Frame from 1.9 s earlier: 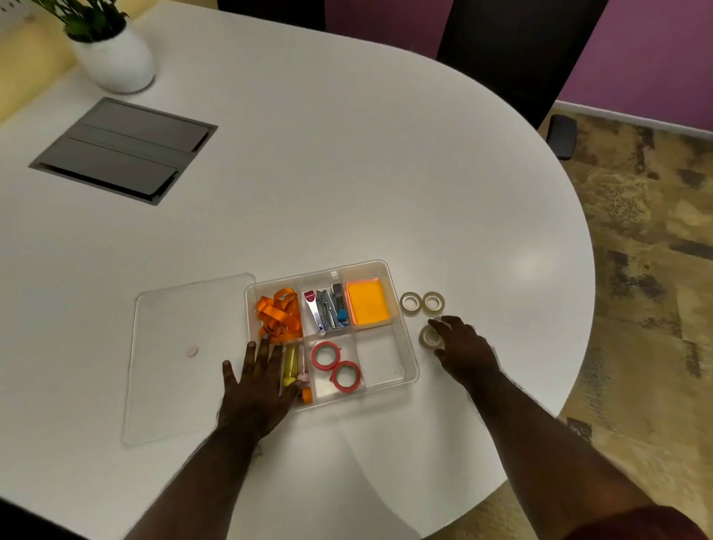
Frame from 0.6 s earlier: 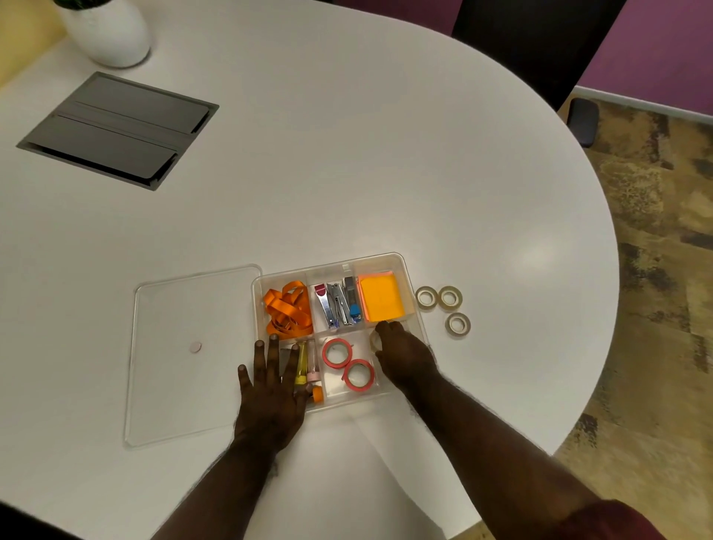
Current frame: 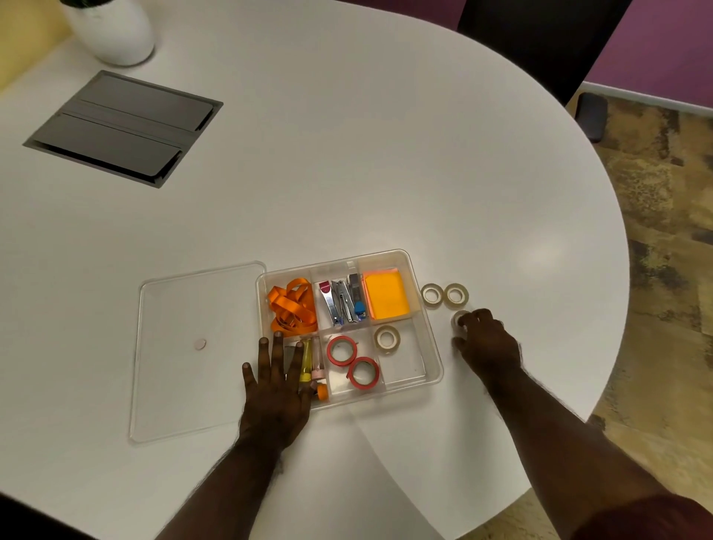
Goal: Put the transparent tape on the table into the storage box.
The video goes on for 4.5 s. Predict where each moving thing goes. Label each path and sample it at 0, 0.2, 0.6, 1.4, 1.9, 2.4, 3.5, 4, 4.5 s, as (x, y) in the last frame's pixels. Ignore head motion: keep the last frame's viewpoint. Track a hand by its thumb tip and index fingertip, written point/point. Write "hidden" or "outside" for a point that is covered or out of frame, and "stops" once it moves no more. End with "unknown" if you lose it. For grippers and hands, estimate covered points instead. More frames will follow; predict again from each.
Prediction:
transparent tape roll: (461, 321) (461, 324) (397, 335) (385, 341) stops
transparent tape roll: (456, 295) (456, 295) (456, 295) (453, 294) (451, 294) (396, 362) stops
transparent tape roll: (432, 294) (432, 294) (432, 294) (432, 294) (432, 294) (432, 294) (431, 292) (472, 398) (475, 386)
right hand: (459, 342)/(465, 327) (462, 334)/(466, 330) (393, 350)/(398, 331) (462, 307)/(454, 283) (451, 301)/(451, 280) (394, 377)/(389, 345) (431, 302)/(429, 282) (478, 351)/(499, 345) (463, 396)/(481, 372)

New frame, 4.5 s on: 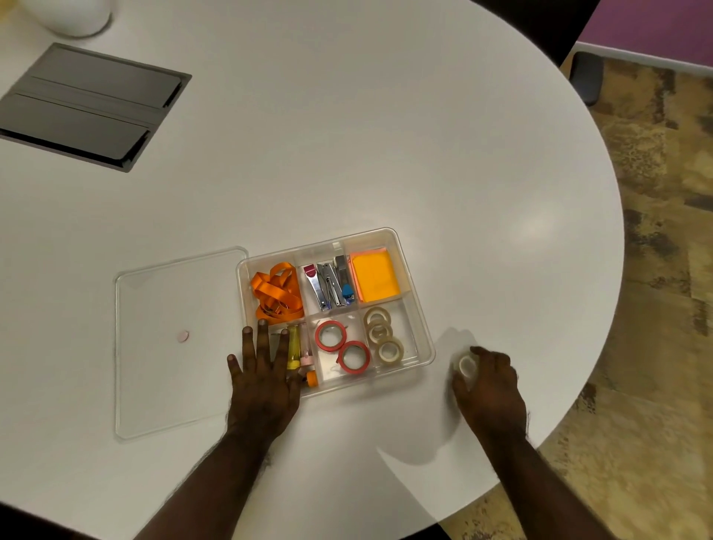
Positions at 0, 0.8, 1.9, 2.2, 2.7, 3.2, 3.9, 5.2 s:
transparent tape roll: (468, 365) hidden hidden hidden (400, 334) (394, 337) (385, 342) (389, 342)
left hand: (305, 364)/(286, 335) (302, 368)/(283, 333) (300, 369)/(282, 331) (300, 369)/(282, 331) (300, 370)/(283, 332) (301, 369)/(283, 330) (301, 364)/(283, 330) (176, 389)/(148, 368)
right hand: (456, 375)/(474, 351) (391, 333)/(390, 309) (399, 314)/(401, 317) (393, 316)/(394, 311) (410, 317)/(399, 302) (402, 334)/(401, 326) (385, 336)/(393, 333) (248, 358)/(237, 333)

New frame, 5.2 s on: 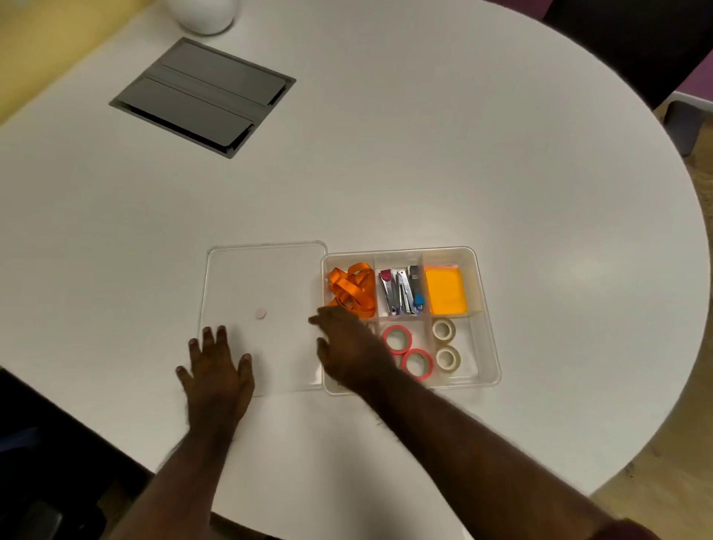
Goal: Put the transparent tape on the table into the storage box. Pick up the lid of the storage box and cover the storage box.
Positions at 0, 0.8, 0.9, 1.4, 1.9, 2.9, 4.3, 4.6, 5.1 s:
clear plastic lid: (261, 314) (238, 299) (214, 280) (326, 233) (405, 315) (402, 320) (396, 316) stops
left hand: (248, 360)/(224, 337) (161, 353)/(167, 343) (133, 332)/(139, 319) (222, 288)/(236, 283) (354, 404)/(368, 391) (325, 354)/(311, 337) (315, 353)/(319, 336) stops
right hand: (320, 343)/(312, 319) (256, 367)/(275, 331) (241, 350)/(261, 318) (454, 177)/(409, 204) (486, 299)/(482, 288) (481, 299)/(481, 293) (454, 232)/(456, 261) (450, 232)/(451, 253) (467, 265)/(459, 277)

